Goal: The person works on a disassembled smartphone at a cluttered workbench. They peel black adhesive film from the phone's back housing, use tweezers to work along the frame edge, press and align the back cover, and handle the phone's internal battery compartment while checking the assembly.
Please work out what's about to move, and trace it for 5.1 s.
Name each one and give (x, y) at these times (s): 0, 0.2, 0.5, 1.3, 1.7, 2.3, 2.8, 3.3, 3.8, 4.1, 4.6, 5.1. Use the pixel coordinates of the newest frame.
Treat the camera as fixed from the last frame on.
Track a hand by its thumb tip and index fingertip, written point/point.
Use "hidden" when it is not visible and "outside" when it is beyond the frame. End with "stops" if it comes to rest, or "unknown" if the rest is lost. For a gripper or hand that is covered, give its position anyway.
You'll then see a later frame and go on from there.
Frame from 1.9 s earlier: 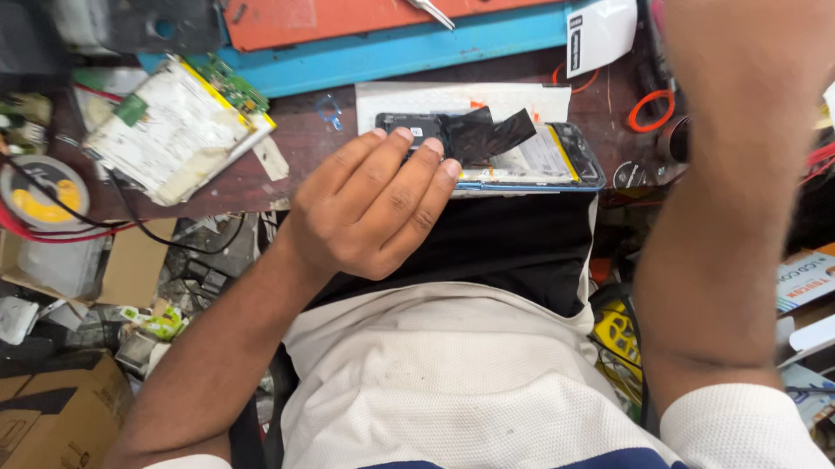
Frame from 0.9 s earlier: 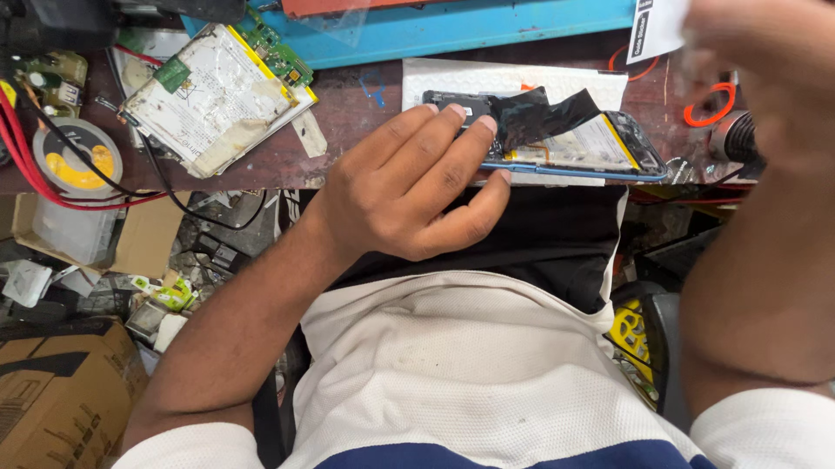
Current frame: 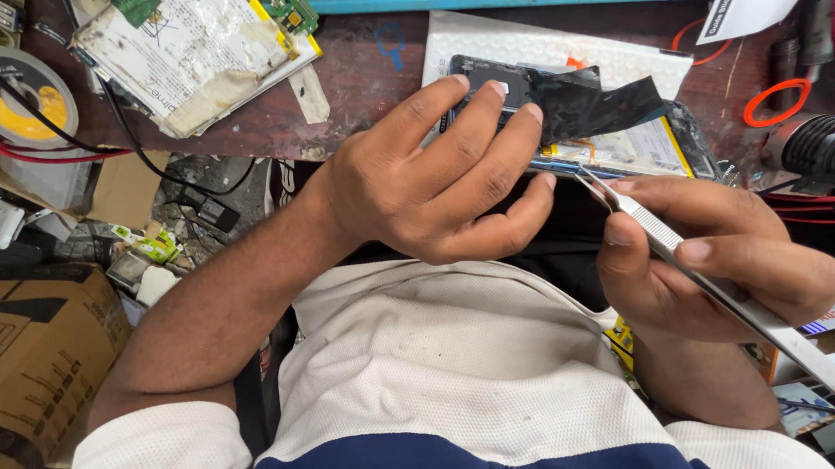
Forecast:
blue smartphone with its back removed: (578, 122) (575, 100) (576, 89) (532, 93) (477, 66) (391, 13) outside outside outside outside outside outside
metal tweezers: (724, 289) (710, 262) (702, 248) (668, 234) (605, 204) (448, 201) (438, 55) (340, 40) (246, 101) (249, 109) (215, 70) (189, 73)
left hand: (521, 178)/(531, 171) (518, 158)/(540, 150) (517, 123)/(543, 111) (475, 149)/(494, 132) (432, 112)/(445, 93) (351, 82)/(360, 55) (275, 25)/(281, 0) outside (157, 5)/outside (156, 10)/outside outside outside
right hand: (609, 218)/(711, 234) (601, 201)/(703, 215) (597, 174)/(697, 181) (587, 171)/(658, 187) (553, 149)/(622, 151) (428, 137)/(454, 169) (433, 49)/(503, 61) (351, 44)/(382, 26) (255, 64)/(270, 74) (260, 67)/(287, 77) (233, 44)/(255, 46) (212, 35)/(260, 45)

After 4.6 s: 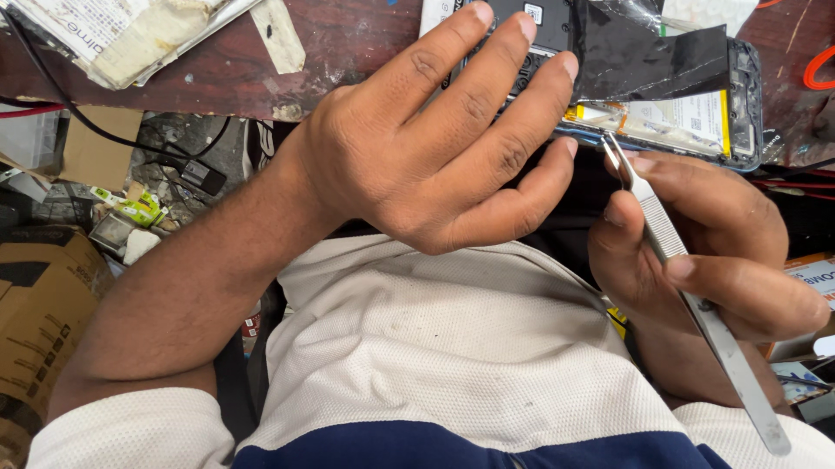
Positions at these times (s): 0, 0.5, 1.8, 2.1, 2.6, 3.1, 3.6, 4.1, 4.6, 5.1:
blue smartphone with its back removed: (612, 73) (588, 89) outside outside outside outside outside outside outside hidden
metal tweezers: (694, 294) (686, 308) (830, 142) outside outside outside outside outside outside outside
left hand: (492, 142)/(508, 123) (482, 145)/(493, 130) (473, 27)/outside outside outside outside outside outside outside unknown
right hand: (604, 202)/(711, 248) (597, 200)/(703, 239) (814, 126)/(780, 105) (817, 7)/outside outside outside outside outside outside unknown

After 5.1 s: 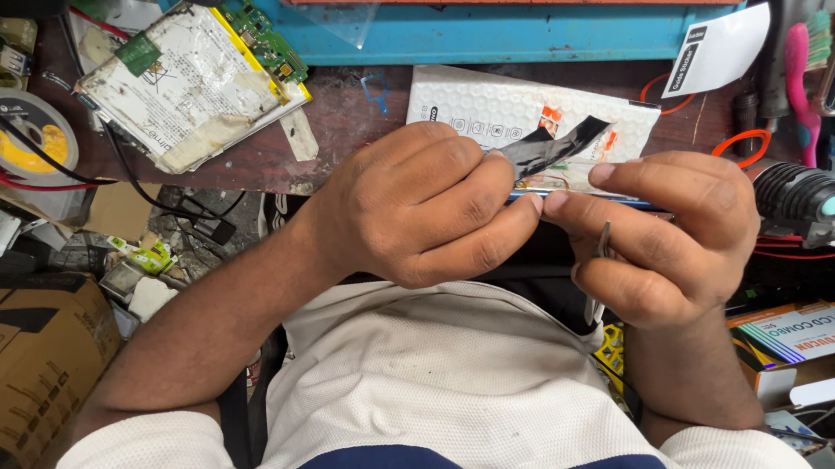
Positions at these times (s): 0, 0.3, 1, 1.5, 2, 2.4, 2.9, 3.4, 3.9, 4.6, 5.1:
blue smartphone with its back removed: (548, 182) (569, 157) (618, 73) (629, 52) (677, 51) (618, 108) (644, 100) (644, 107) (660, 123) (722, 144) (703, 157)
metal tweezers: (599, 267) (628, 244) (681, 169) (704, 156) outside (760, 230) (729, 228) outside hidden hidden hidden
left hand: (494, 206)/(515, 199) (507, 179)/(536, 169) (574, 95)/(622, 91) (580, 77)/(626, 64) (607, 80)/(659, 62) (574, 154)/(583, 145) (637, 185)/(625, 115) (551, 171)/outside (558, 176)/(661, 26) (622, 173)/(674, 104) (612, 192)/(627, 134)
right hand: (552, 193)/(584, 246) (559, 158)/(627, 209) (605, 95)/(673, 145) (618, 72)/(703, 117) (748, 120)/outside (643, 201)/(765, 203) (641, 185)/(739, 192) outside unknown

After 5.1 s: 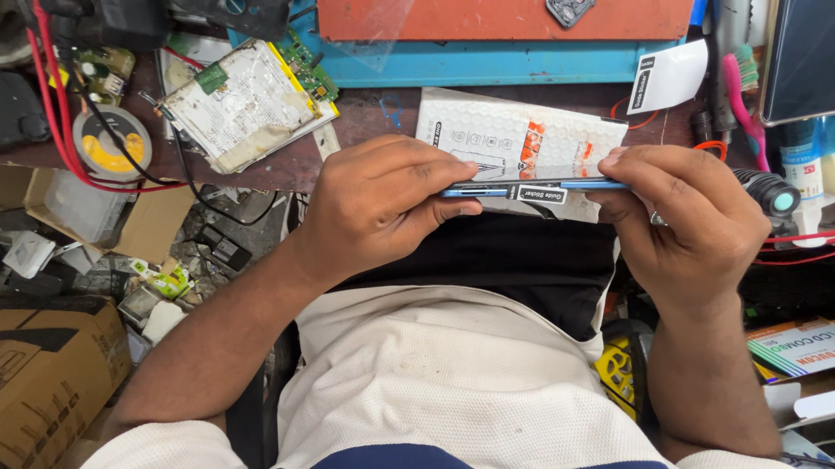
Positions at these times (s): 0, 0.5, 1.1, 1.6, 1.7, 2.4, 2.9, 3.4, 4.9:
blue smartphone with its back removed: (538, 186) (531, 182) (540, 176) (533, 182) (528, 183) (496, 186) (495, 189) (491, 209) (509, 236)
left hand: (474, 212)/(468, 171) (473, 202)/(469, 159) (498, 208)/(482, 177) (490, 214)/(461, 196) (488, 217)/(458, 196) (432, 205)/(427, 183) (466, 217)/(454, 184) (459, 229)/(450, 201) (497, 246)/(489, 235)
right hand: (588, 179)/(612, 160) (542, 186)/(565, 172) (561, 197)/(561, 199) (550, 193)/(556, 196) (544, 192)/(553, 197) (533, 180)/(535, 192) (518, 186)/(522, 196) (511, 198)/(529, 198) (523, 248)/(523, 226)

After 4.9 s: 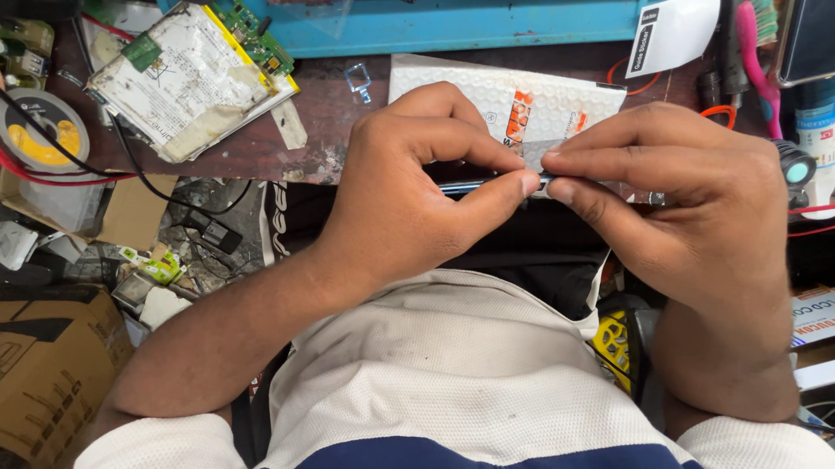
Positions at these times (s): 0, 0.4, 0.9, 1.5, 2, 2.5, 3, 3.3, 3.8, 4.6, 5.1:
blue smartphone with its back removed: (541, 169) (534, 179) (519, 197) (512, 219) (514, 220) (520, 210) (523, 205) (531, 192) (484, 355) (499, 359) (498, 374)
left hand: (526, 183)/(517, 170) (515, 197)/(506, 181) (505, 227)/(495, 204) (504, 249)/(476, 240) (505, 250)/(484, 240) (497, 258)/(485, 205) (448, 225)/(440, 192) (449, 208)/(448, 182) (500, 342)/(501, 304) (467, 369)/(482, 324) (461, 396)/(487, 348)
right hand: (556, 185)/(559, 157) (548, 193)/(557, 167) (537, 225)/(546, 191) (521, 262)/(537, 222) (520, 251)/(539, 226) (532, 217)/(549, 202) (549, 198)/(564, 192) (571, 180)/(585, 165) (505, 321)/(493, 301) (532, 333)/(517, 314) (534, 350)/(515, 327)

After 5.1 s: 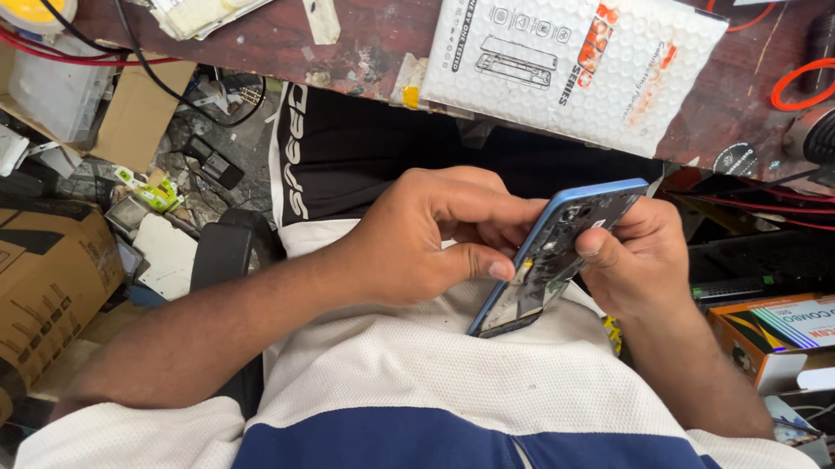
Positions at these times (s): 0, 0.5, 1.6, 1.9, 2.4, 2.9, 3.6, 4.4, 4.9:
blue smartphone with its back removed: (551, 258) (544, 271) (527, 279) (532, 279) (535, 281) (537, 282) (636, 414) (531, 355) (526, 323)
left hand: (509, 272)/(553, 213) (489, 267)/(524, 240) (474, 280)/(491, 264) (476, 279)/(492, 264) (478, 281)/(495, 266) (481, 281)/(499, 268) (508, 326)/(514, 267) (521, 293)/(553, 221) (496, 281)/(532, 202)
right hand: (593, 241)/(569, 220) (575, 252)/(559, 229) (556, 261)/(540, 244) (562, 265)/(546, 247) (568, 270)/(554, 258) (572, 273)/(558, 261) (610, 383)/(597, 340) (535, 418)/(518, 423) (619, 332)/(625, 386)

